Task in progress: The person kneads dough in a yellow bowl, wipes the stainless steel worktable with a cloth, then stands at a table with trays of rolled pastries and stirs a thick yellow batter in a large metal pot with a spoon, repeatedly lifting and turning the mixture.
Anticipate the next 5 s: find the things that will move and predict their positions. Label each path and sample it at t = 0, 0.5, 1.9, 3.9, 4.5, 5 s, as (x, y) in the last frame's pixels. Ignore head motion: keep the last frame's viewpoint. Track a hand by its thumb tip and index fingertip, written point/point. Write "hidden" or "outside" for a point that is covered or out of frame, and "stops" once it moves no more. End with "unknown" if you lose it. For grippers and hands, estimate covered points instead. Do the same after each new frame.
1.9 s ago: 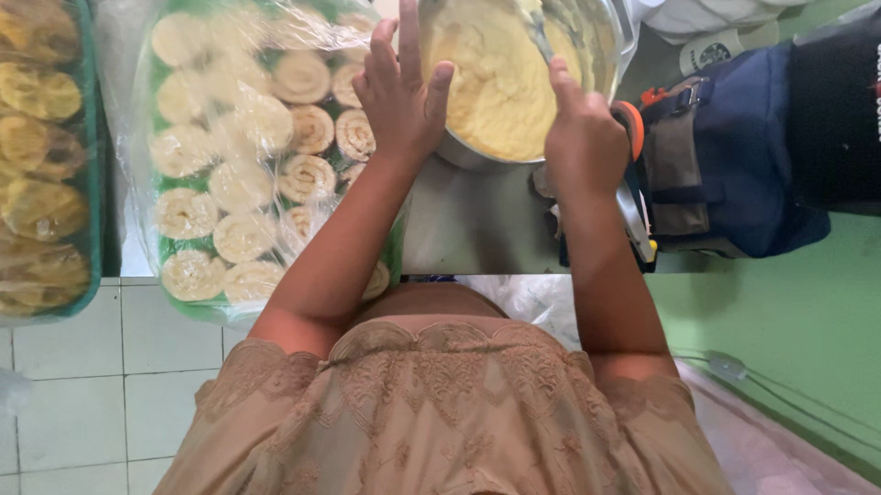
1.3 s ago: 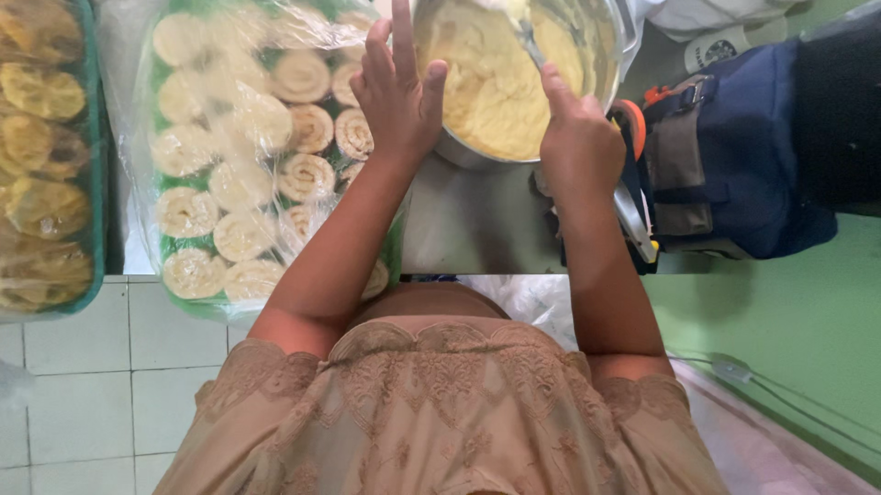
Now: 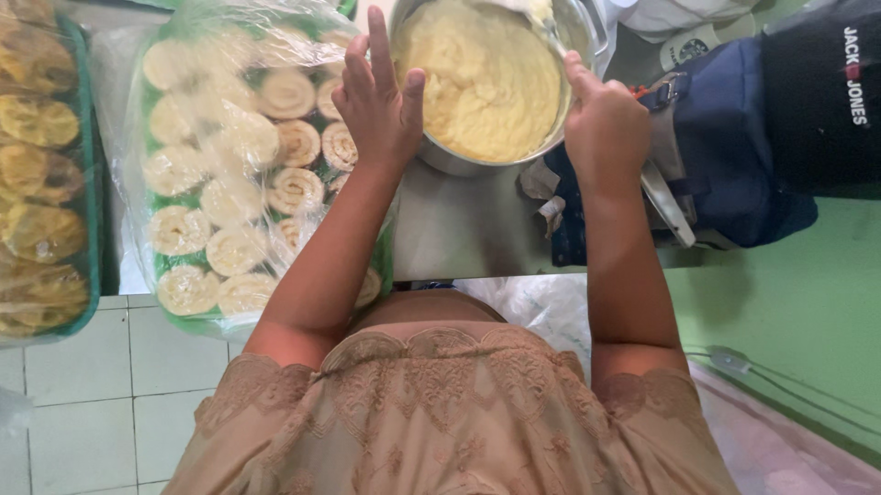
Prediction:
large metal spoon: (588, 88) (587, 89) (601, 22) hidden hidden hidden
right hand: (579, 86)/(570, 52) (586, 93)/(576, 56) (654, 33)/(638, 24) unknown

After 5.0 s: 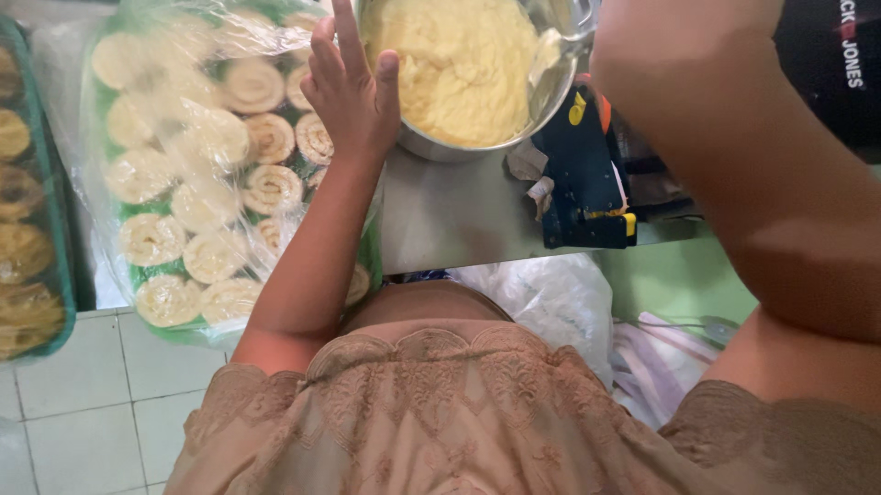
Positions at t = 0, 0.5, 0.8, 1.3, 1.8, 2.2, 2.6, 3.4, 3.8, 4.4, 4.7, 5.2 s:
large metal spoon: hidden (588, 45) outside outside (599, 7) outside outside hidden hidden hidden outside outside
left hand: (397, 55)/outside (411, 55)/(359, 6) (417, 32)/outside (424, 21)/outside (427, 19)/outside (372, 3)/outside outside outside outside outside outside outside

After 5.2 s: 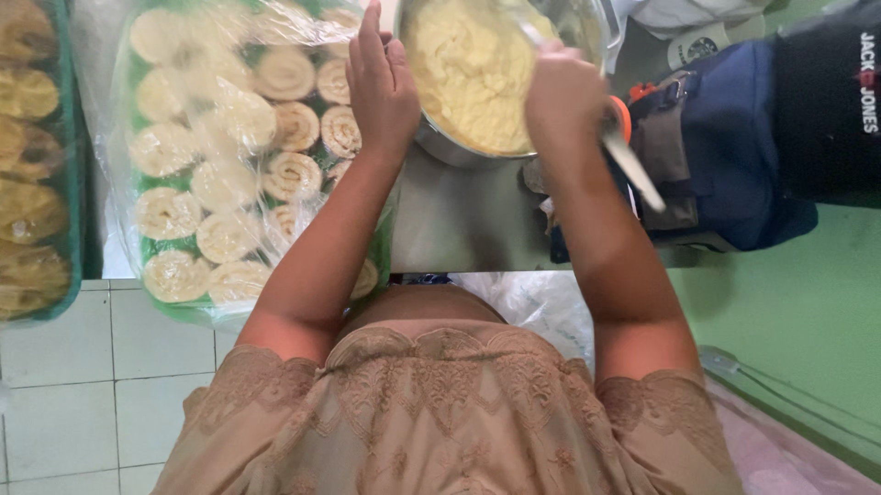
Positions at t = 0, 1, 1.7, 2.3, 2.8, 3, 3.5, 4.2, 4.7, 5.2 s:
large metal spoon: (557, 66) (674, 23) (648, 55) (627, 83) (552, 145) stops
left hand: (395, 47)/(373, 4) (393, 40)/(362, 1) (394, 37)/outside (396, 39)/outside (387, 43)/outside stops
right hand: (555, 65)/(558, 60) (636, 34)/(641, 34) (628, 54)/(642, 40) (619, 91)/(623, 75) (552, 193)/(566, 154) (553, 184)/(567, 152) (554, 181)/(569, 145) (552, 187)/(565, 151) stops

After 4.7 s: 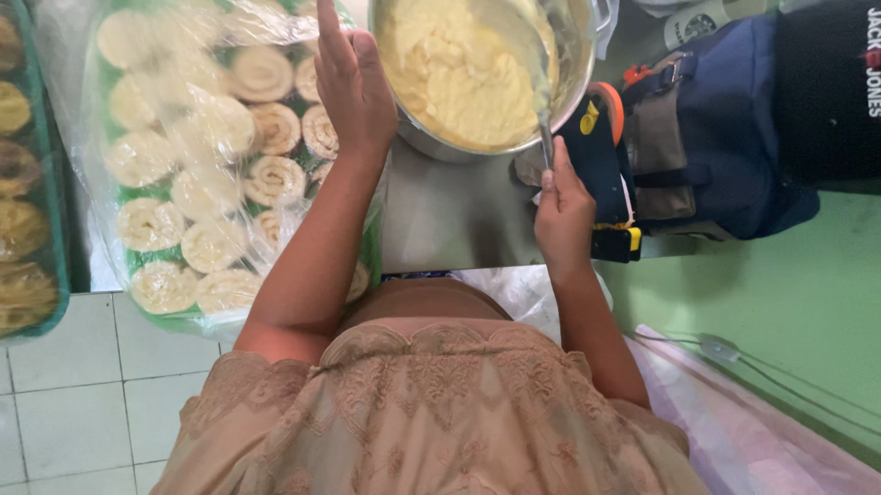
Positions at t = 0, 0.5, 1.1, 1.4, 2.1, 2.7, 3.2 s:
large metal spoon: (546, 138) (544, 136) (542, 133) (537, 128) (643, 21) (634, 46) (624, 58)
right hand: (545, 173)/(557, 136) (547, 177)/(558, 139) (544, 173)/(554, 135) (545, 168)/(554, 129) outside (619, 49)/(621, 7) (609, 58)/(606, 4)

